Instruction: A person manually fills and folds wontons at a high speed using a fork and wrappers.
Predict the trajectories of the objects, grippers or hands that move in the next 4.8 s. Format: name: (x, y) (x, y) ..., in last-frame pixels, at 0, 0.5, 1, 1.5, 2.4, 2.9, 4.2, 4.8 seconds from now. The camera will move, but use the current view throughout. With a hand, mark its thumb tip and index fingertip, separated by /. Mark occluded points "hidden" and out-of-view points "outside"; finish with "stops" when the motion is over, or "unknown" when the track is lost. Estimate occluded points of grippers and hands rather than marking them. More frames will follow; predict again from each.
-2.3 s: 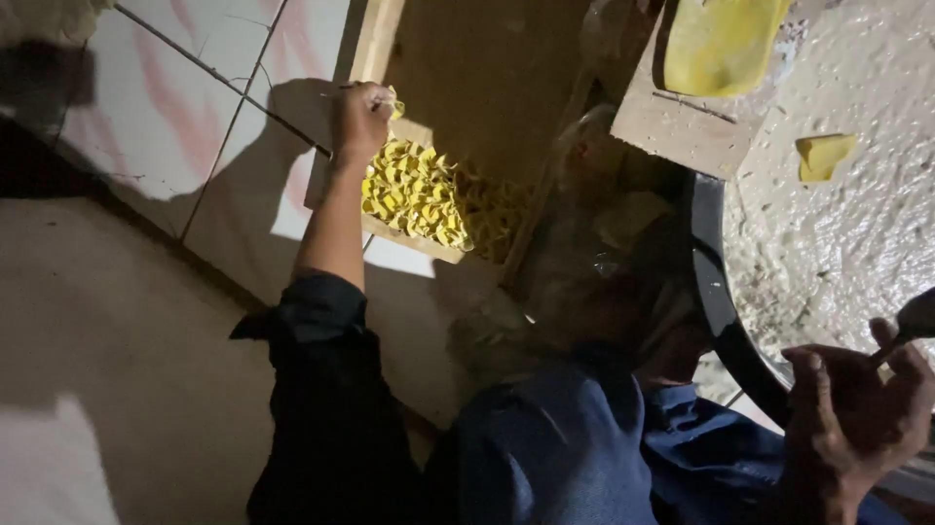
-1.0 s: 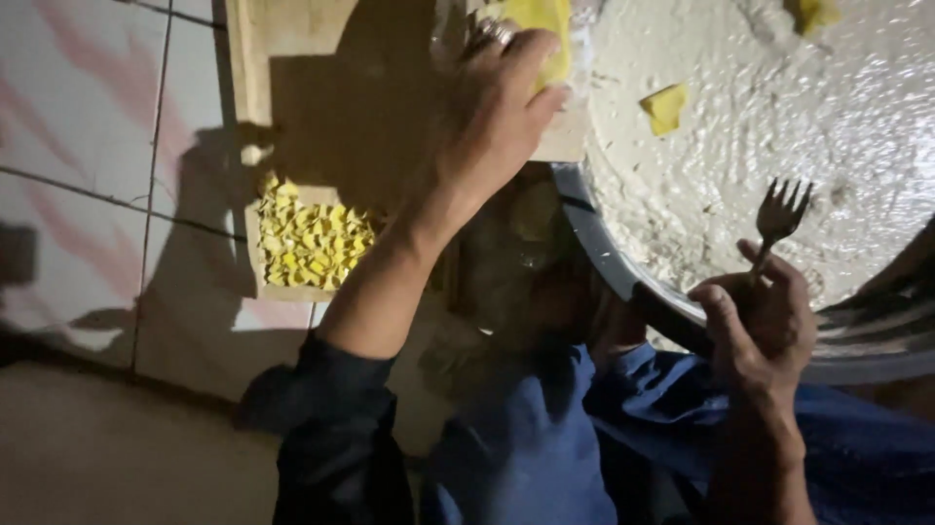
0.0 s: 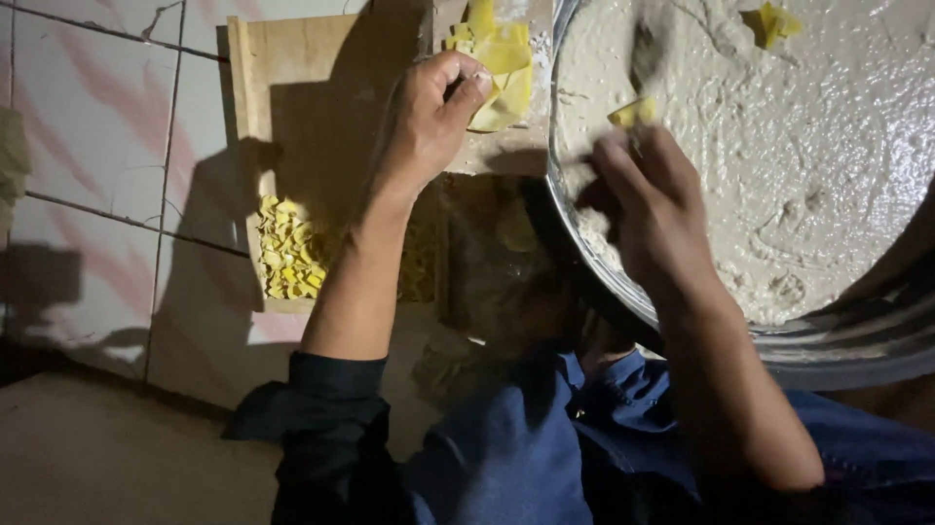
metal fork: (641, 80) (616, 52) (663, 204) (693, 300) (712, 259) (719, 252) (814, 255) (874, 283)
yellow wonton wrapper: (497, 83) (448, 90) (553, 193) (549, 197) (630, 195) (619, 198) (644, 218) (686, 262)
left hand: (487, 75)/(486, 95) (359, 80)/(428, 90) (526, 157)/(562, 159) (530, 165)/(559, 173) (605, 170)/(650, 174) (586, 172)/(629, 164) (615, 190)/(661, 185) (650, 308)/(689, 233)
right hand: (601, 140)/(601, 152) (616, 110)/(587, 100) (736, 315)/(697, 293) (716, 318)/(695, 297) (741, 297)/(739, 284) (759, 297)/(748, 275) (744, 293)/(794, 292) (746, 301)/(824, 300)

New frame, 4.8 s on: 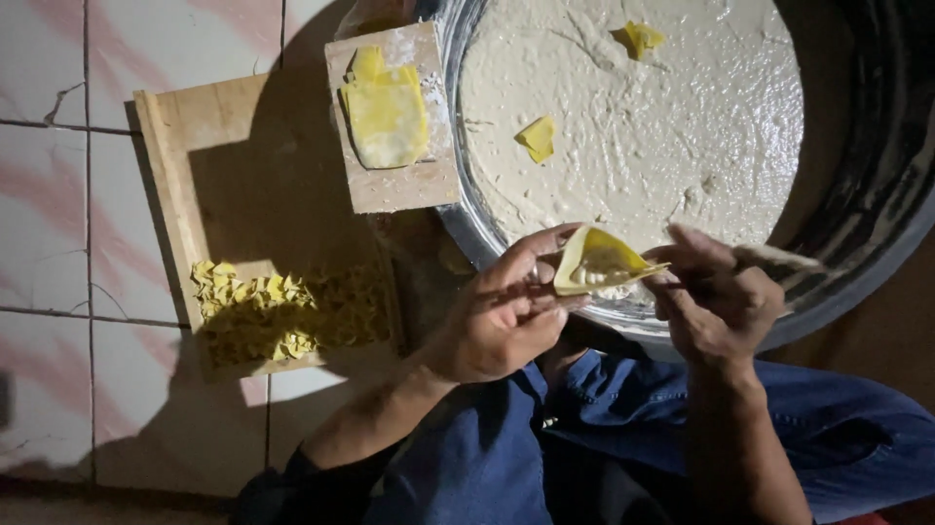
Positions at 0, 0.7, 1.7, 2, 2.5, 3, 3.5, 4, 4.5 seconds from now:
metal fork: (748, 258) (705, 291) (624, 241) (640, 243) (645, 247) (639, 232) (637, 235) hidden hidden
yellow wonton wrapper: (599, 262) (613, 272) (371, 251) (239, 254) (244, 275) (244, 271) hidden hidden hidden
yellow wonton wrapper: (386, 118) (386, 118) (386, 118) (386, 118) (386, 118) (386, 118) (402, 109) (376, 154) (457, 218)
left hand: (563, 313)/(583, 239) (589, 279)/(597, 267) (366, 261)/(357, 259) (235, 255)/(230, 249) (233, 277)/(241, 262) (237, 286)/(242, 262) (429, 161)/(409, 136) (314, 140)/(342, 131) (422, 202)/(449, 188)
right hand: (654, 290)/(711, 279) (641, 297)/(683, 264) (590, 286)/(584, 272) (606, 278)/(600, 280) (612, 279)/(607, 287) (605, 284)/(637, 240) (608, 289)/(638, 247) (673, 289)/(648, 264) (669, 293)/(622, 270)

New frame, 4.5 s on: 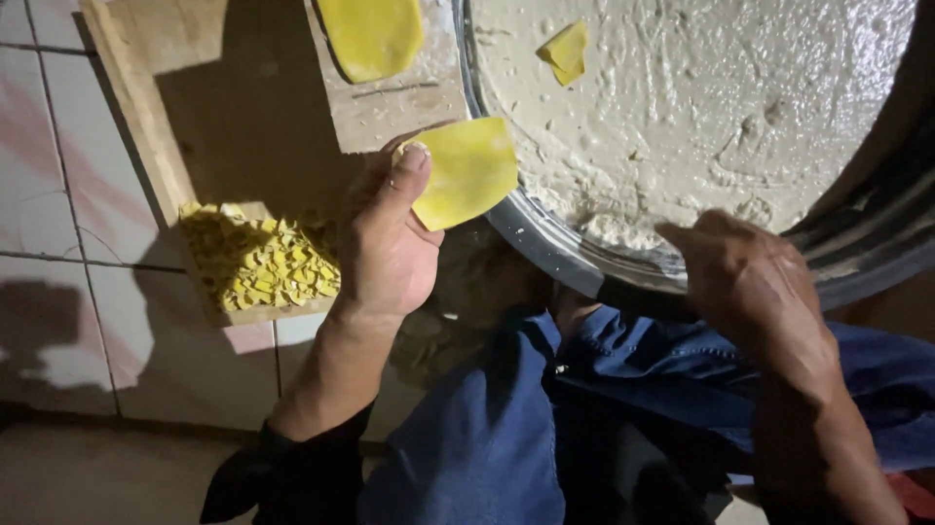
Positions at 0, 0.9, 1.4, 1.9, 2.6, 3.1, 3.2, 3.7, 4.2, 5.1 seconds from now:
metal fork: hidden (623, 198) (652, 193) (610, 224) (636, 221) (751, 198) (788, 235) (867, 234) (849, 233) (797, 228)
yellow wonton wrapper: (462, 172) (551, 157) (581, 184) (565, 166) (556, 154) (572, 196) (596, 222) (641, 263) (654, 246) (656, 258)
left hand: (418, 153)/(452, 133) (479, 129)/(527, 111) (536, 167)/(565, 173) (516, 153)/(557, 119) (503, 145)/(547, 97) (521, 172)/(569, 164) (547, 192)/(604, 176) (568, 315)/(625, 213) (602, 272)/(621, 257) (622, 278)/(626, 222)
right hand: (710, 254)/(656, 226) (657, 239)/(658, 222) (695, 218)/(688, 221) (659, 270)/(643, 239) (682, 273)/(670, 246) (689, 261)/(728, 244) (672, 253)/(684, 233) (713, 262)/(725, 251) (713, 266)/(721, 239) (673, 270)/(701, 242)

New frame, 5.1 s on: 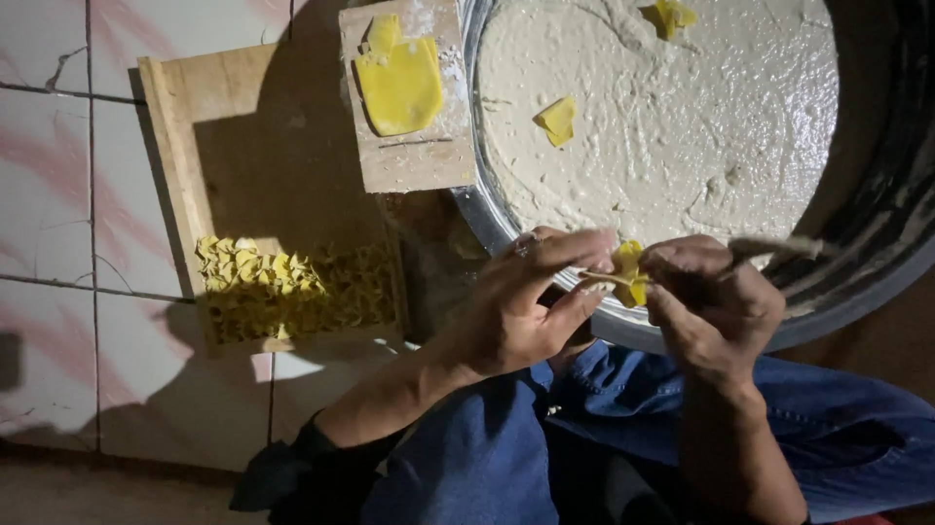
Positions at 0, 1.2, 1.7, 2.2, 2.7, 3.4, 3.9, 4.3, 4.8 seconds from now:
metal fork: (742, 254) (653, 219) (671, 247) (677, 250) (674, 235) (665, 234) (671, 238) (672, 232) (646, 259)
yellow wonton wrapper: (628, 276) (554, 267) (188, 221) (270, 242) (267, 244) hidden hidden hidden hidden
yellow wonton wrapper: (399, 88) (399, 88) (399, 88) (399, 88) (399, 88) (399, 88) (407, 71) (362, 73) (451, 186)
left hand: (601, 294)/(601, 240) (547, 276)/(549, 263) (183, 231)/(168, 223) (260, 240)/(262, 233) (260, 250)/(260, 246) (249, 214)/(223, 195) (417, 110)/(419, 113) (338, 80)/(345, 75) (399, 157)/(413, 169)
right hand: (645, 291)/(667, 266) (609, 275)/(653, 225) (630, 280)/(654, 244) (630, 279)/(654, 250) (634, 283)/(667, 255) (624, 286)/(645, 251) (635, 291)/(655, 254) (655, 277)/(660, 251) (684, 295)/(643, 272)

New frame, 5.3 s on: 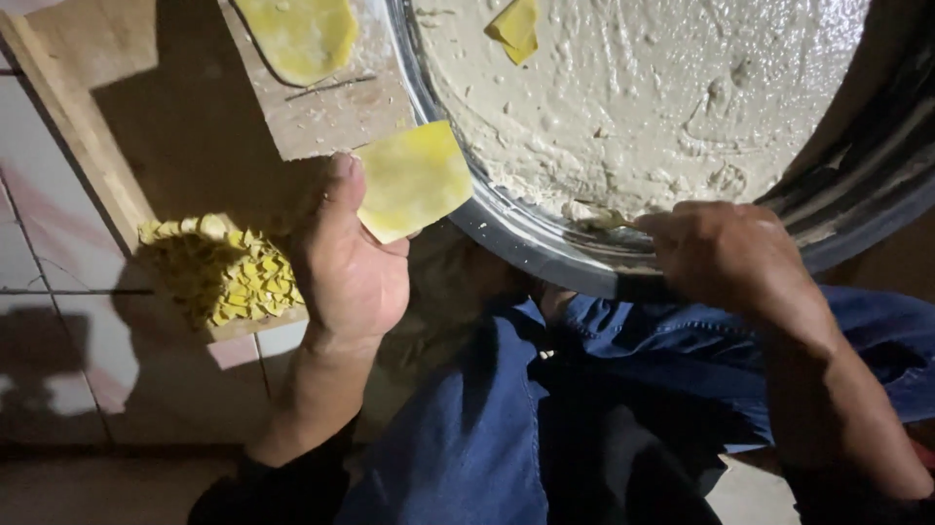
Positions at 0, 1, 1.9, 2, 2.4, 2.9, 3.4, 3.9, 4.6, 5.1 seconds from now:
metal fork: (621, 222) (595, 195) (618, 181) (614, 193) (602, 208) (606, 206) (571, 206) (623, 198) (715, 228) (766, 215)
yellow wonton wrapper: (412, 179) (515, 134) (536, 165) (529, 170) (514, 164) (494, 144) (526, 162) (539, 201) (552, 207) (577, 239)
left hand: (351, 164)/(382, 148) (482, 151)/(477, 132) (472, 153)/(530, 145) (461, 153)/(511, 144) (450, 148)/(500, 129) (441, 144)/(482, 104) (464, 151)/(519, 110) (511, 159)/(550, 185) (516, 154)/(560, 155) (529, 261)/(564, 199)
right hand: (661, 236)/(633, 225) (647, 261)/(627, 210) (663, 213)/(658, 209) (660, 228)/(654, 211) (650, 236)/(636, 231) (659, 243)/(645, 224) (627, 249)/(605, 228) (701, 228)/(672, 213) (630, 251)/(652, 216) (646, 255)/(668, 205)

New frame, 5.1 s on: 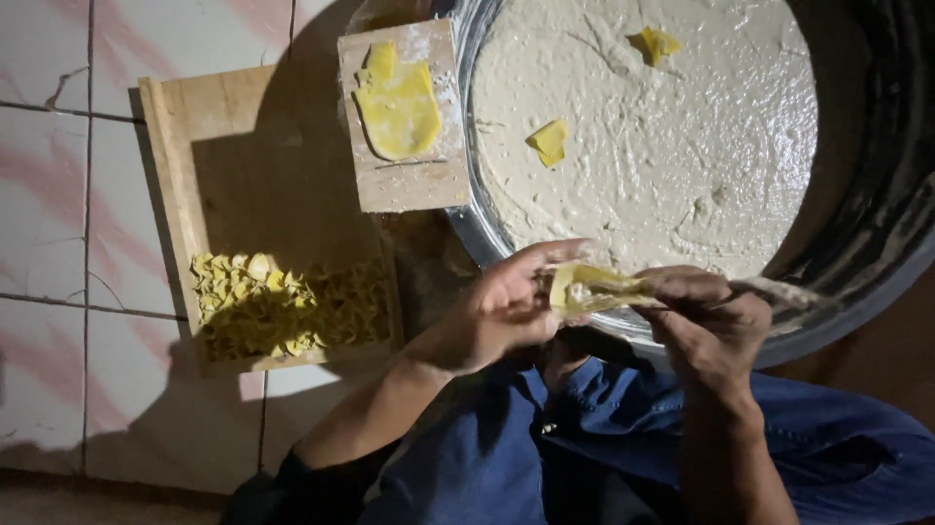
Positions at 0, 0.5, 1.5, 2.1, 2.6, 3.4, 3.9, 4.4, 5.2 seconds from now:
metal fork: (738, 287) (764, 308) (675, 243) (665, 250) (666, 250) (663, 247) (655, 248) (654, 250) (523, 97)
yellow wonton wrapper: (592, 289) (628, 291) (581, 283) (252, 221) (273, 255) (277, 260) hidden hidden hidden
yellow wonton wrapper: (397, 111) (397, 111) (397, 111) (397, 111) (397, 111) (397, 111) (397, 111) (409, 94) (412, 118)
left hand: (554, 299)/(583, 257) (587, 309)/(598, 282) (585, 290)/(617, 270) (255, 227)/(246, 222) (271, 259)/(273, 249) (270, 265)/(279, 255) (282, 212)/(284, 192) (415, 132)/(420, 137) (382, 120)/(382, 129)
right hand: (644, 312)/(663, 274) (659, 321)/(670, 294) (596, 292)/(646, 224) (626, 287)/(653, 253) (623, 287)/(652, 258) (618, 288)/(643, 259) (617, 290)/(638, 261) (620, 298)/(635, 274) (506, 148)/(501, 152)

